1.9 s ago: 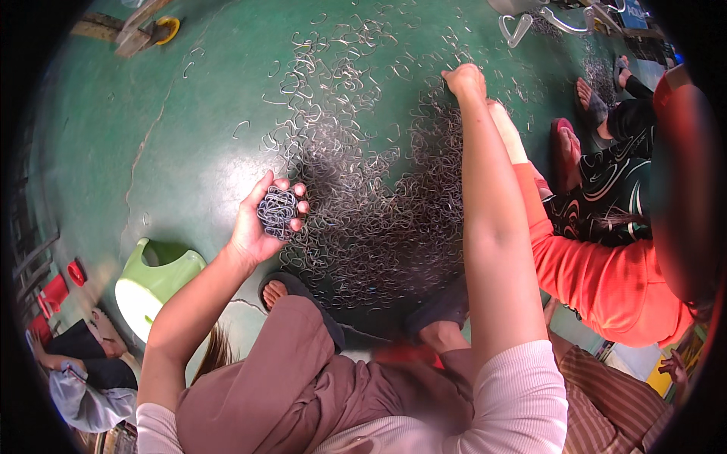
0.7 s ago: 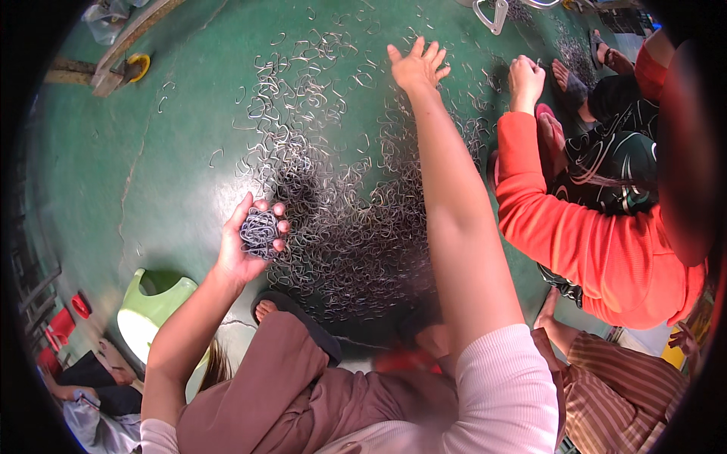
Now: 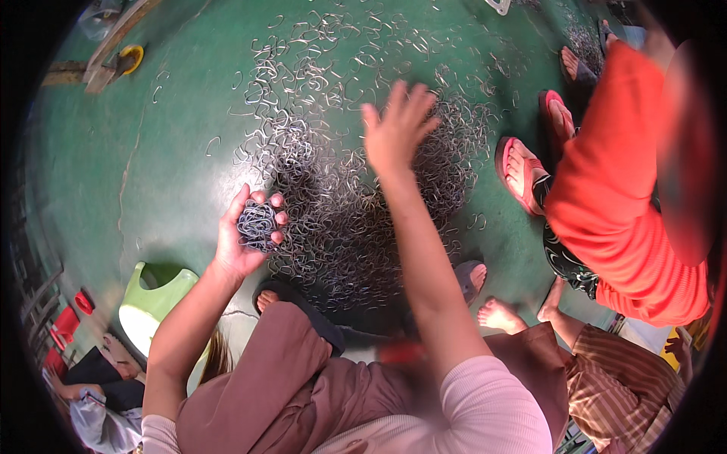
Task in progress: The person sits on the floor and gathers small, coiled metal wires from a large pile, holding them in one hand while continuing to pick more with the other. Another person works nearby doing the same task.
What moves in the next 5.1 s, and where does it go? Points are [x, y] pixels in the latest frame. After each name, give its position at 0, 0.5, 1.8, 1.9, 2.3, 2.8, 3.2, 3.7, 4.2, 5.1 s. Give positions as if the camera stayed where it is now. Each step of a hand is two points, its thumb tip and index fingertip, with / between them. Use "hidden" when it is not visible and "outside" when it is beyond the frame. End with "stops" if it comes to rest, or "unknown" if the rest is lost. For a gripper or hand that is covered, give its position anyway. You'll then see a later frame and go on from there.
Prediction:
bundle of coiled metal wires: [257, 225] [253, 234] [277, 218] [276, 221] [264, 225] [266, 223] [266, 226] [263, 232] [262, 234] [252, 243]
pile of loose metal wire hooks: [361, 210] [363, 214] [373, 225] [371, 221] [370, 220] [370, 220] [369, 219] [370, 224] [369, 223] [364, 215]
left hand: [242, 185]/[256, 202] [237, 194]/[251, 210] [270, 175]/[281, 196] [268, 178]/[280, 198] [254, 183]/[267, 201] [252, 181]/[267, 200] [254, 185]/[267, 204] [251, 190]/[265, 209] [250, 193]/[263, 212] [234, 203]/[250, 220]
right hand: [364, 109]/[401, 86] [376, 142]/[399, 112] [388, 115]/[406, 98] [409, 99]/[439, 83] [430, 109]/[441, 94] [444, 102]/[444, 91] [463, 118]/[483, 106] [432, 116]/[451, 98] [437, 143]/[445, 120] [372, 98]/[383, 72]

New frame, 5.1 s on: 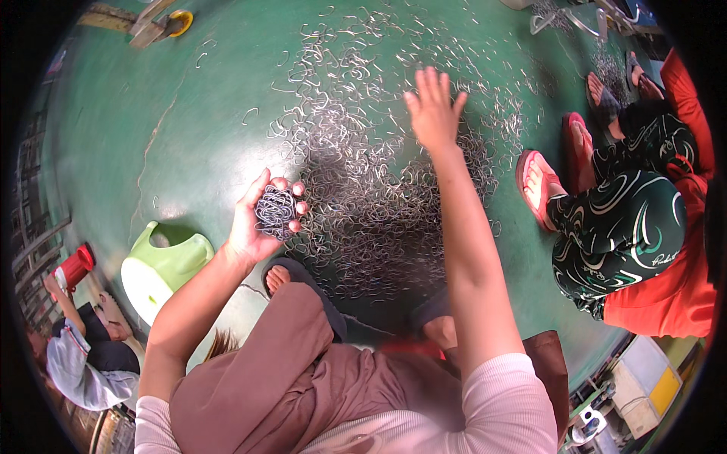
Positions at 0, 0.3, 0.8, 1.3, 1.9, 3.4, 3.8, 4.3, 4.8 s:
bundle of coiled metal wires: [275, 211] [276, 221] [279, 236] [264, 239] [267, 238] [298, 200] [295, 202] [294, 205] [288, 206]
left hand: [263, 170]/[277, 187] [263, 177]/[277, 196] [267, 195]/[280, 214] [250, 200]/[263, 217] [252, 198]/[267, 215] [288, 159]/[308, 173] [288, 162]/[306, 177] [287, 165]/[303, 180] [281, 166]/[294, 182]
right hand: [406, 95]/[419, 73] [356, 125]/[359, 94] [356, 93]/[356, 68] [324, 141]/[314, 113] [436, 104]/[438, 100] [353, 157]/[353, 142] [389, 128]/[389, 120] [384, 134]/[388, 130] [433, 130]/[432, 123]

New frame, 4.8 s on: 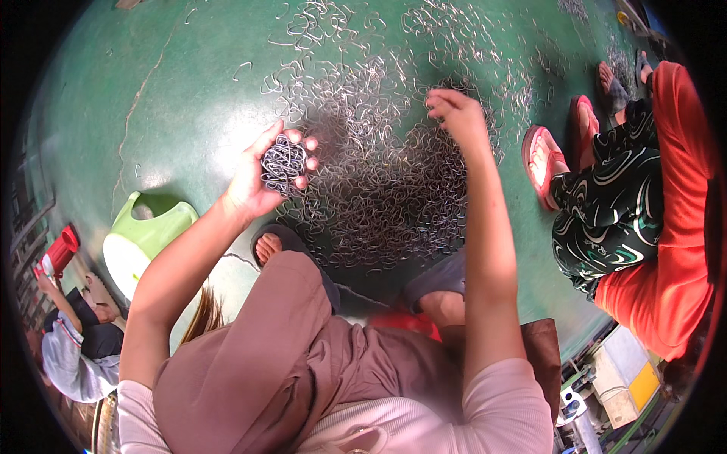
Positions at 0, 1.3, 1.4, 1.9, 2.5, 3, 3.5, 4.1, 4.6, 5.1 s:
bundle of coiled metal wires: [283, 165] [232, 158] [233, 159] [236, 157] [242, 157] [242, 157] [226, 168] [216, 180] [213, 180] [221, 175]
pile of loose metal wire hooks: [381, 176] [400, 171] [398, 171] [401, 171] [400, 175] [402, 176] [390, 169] [380, 171] [381, 168] [396, 167]
left hand: [277, 122]/[290, 139] [218, 120]/[230, 132] [218, 120]/[231, 131] [222, 118]/[234, 130] [229, 118]/[239, 131] [227, 117]/[239, 130] [207, 128]/[220, 140] [198, 146]/[211, 154] [192, 146]/[205, 156] [201, 140]/[214, 150]
right hand: [435, 96]/[433, 89] [492, 62]/[487, 52] [479, 90]/[469, 83] [488, 80]/[479, 73] [418, 119]/[430, 95] [440, 77]/[448, 57] [358, 133]/[353, 105] [397, 86]/[404, 58] [418, 85]/[431, 59] [351, 132]/[352, 102]

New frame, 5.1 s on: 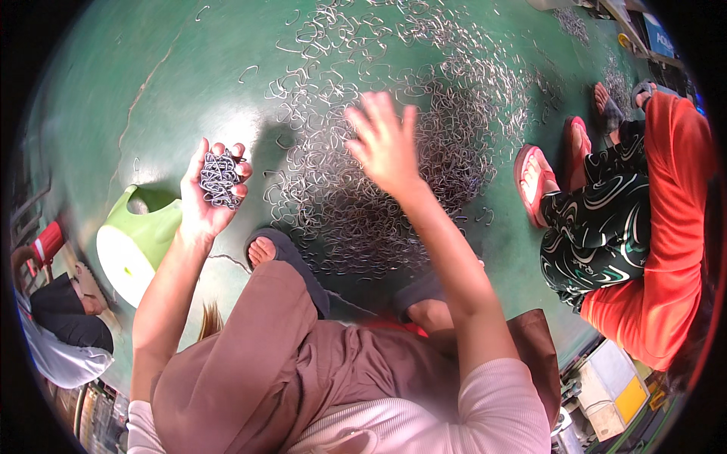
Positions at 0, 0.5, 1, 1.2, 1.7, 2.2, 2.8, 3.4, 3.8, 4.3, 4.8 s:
bundle of coiled metal wires: [220, 178] [220, 180] [212, 188] [208, 193] [206, 191] [200, 196] [193, 199] [194, 197] [179, 219] [177, 250] [178, 245]
pile of loose metal wire hooks: [392, 182] [389, 180] [390, 180] [394, 179] [395, 177] [399, 176] [404, 176] [401, 172] [398, 166] [404, 162] [400, 167]
left hand: [202, 142]/[215, 153] [203, 143]/[214, 154] [194, 150]/[207, 162] [191, 156]/[202, 167] [190, 154]/[199, 166] [183, 160]/[193, 172] [175, 165]/[184, 176] [176, 163]/[184, 175] [155, 190]/[166, 199] [152, 227]/[162, 234] [154, 220]/[165, 229]
right hand: [350, 142]/[353, 113] [399, 120]/[405, 93] [387, 51]/[393, 26] [391, 64]/[391, 39] [389, 118]/[376, 94] [345, 199]/[323, 182] [390, 160]/[382, 129] [321, 134]/[309, 105] [318, 149]/[304, 120] [342, 214]/[317, 197] [338, 167]/[320, 142]

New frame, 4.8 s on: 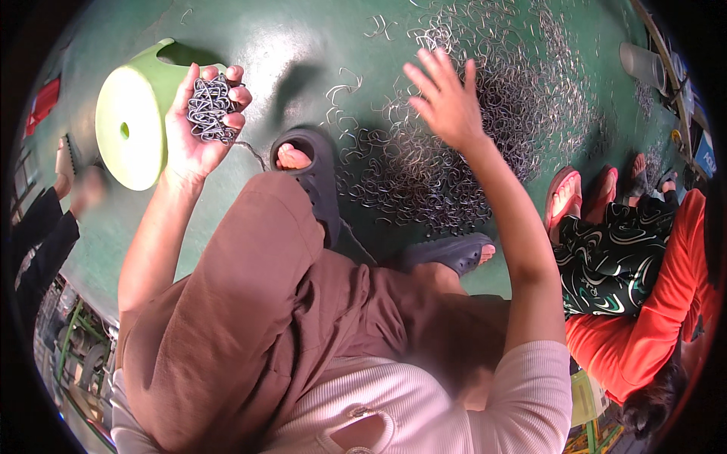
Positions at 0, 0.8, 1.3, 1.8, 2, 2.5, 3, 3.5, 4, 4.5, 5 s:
bundle of coiled metal wires: [212, 108] [242, 94] [268, 73] [276, 65] [279, 64] [275, 59] [282, 55] [283, 55] [302, 50] stops
pile of loose metal wire hooks: [471, 131] [475, 141] [479, 132] [486, 123] [487, 122] [482, 120] [489, 113] [487, 115] [478, 121] stops
left hand: [195, 69]/[207, 82] [228, 49]/[237, 64] [261, 26]/[272, 40] [268, 19]/[279, 33] [272, 18]/[283, 34] [267, 14]/[277, 34] [277, 7]/[287, 26] [279, 8]/[291, 24] [296, 3]/[308, 22] stops
right hand: [409, 104]/[404, 72] [469, 110]/[482, 79] [406, 84]/[412, 50] [402, 106]/[401, 70] [436, 29]/[451, 1] [456, 43]/[478, 20] outside [414, 63]/[424, 34] outside outside outside

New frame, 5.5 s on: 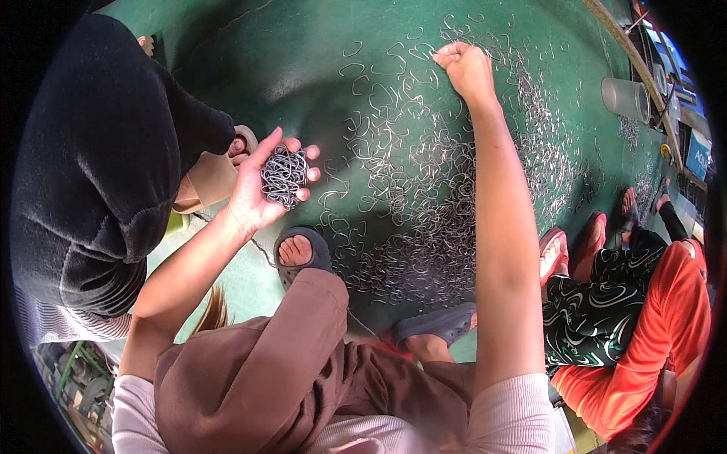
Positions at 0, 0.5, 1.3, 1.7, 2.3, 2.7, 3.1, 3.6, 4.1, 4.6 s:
bundle of coiled metal wires: [284, 175] [300, 172] [323, 187] [307, 185] [307, 182] [303, 180] [302, 179] [301, 181] [309, 182] [307, 182]
pile of loose metal wire hooks: [457, 209] [457, 209] [457, 209] [464, 212] [476, 208] [468, 204] [471, 205] [471, 208] [467, 213] [467, 217]
left hand: [276, 127]/[289, 148] [296, 128]/[309, 145] [318, 142]/[332, 160] [305, 137]/[314, 158] [301, 135]/[313, 156] [295, 133]/[306, 155] [298, 132]/[308, 155] [299, 134]/[307, 154] [307, 136]/[316, 158] [305, 135]/[313, 155]
right hand: [435, 55]/[440, 54] [377, 100]/[380, 100] [397, 136]/[411, 123] [434, 148]/[468, 130] [452, 152]/[468, 137] [486, 96]/[503, 80] [467, 149]/[483, 126] [466, 157]/[477, 131] [463, 154]/[474, 128] [395, 174]/[400, 144]

